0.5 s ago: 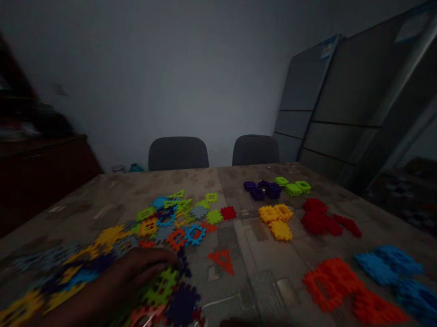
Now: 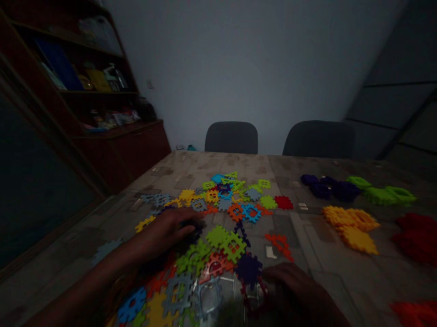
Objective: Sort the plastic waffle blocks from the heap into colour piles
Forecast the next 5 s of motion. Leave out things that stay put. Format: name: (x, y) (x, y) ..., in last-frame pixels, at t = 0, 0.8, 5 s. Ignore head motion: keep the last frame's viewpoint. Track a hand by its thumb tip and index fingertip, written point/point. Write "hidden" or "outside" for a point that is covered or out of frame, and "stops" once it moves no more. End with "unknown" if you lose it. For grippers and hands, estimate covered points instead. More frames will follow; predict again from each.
green square waffle block with window holes: (234, 246) (235, 250) (265, 300)
left hand: (195, 226)/(204, 223) (217, 257)/(227, 233) (224, 213)/(228, 198)

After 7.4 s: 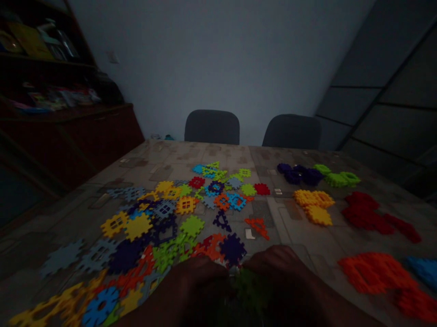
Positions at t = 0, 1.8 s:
left hand: (226, 287)/(231, 291) (210, 270)/(220, 278)
right hand: (267, 292)/(245, 277) (263, 305)/(247, 281)

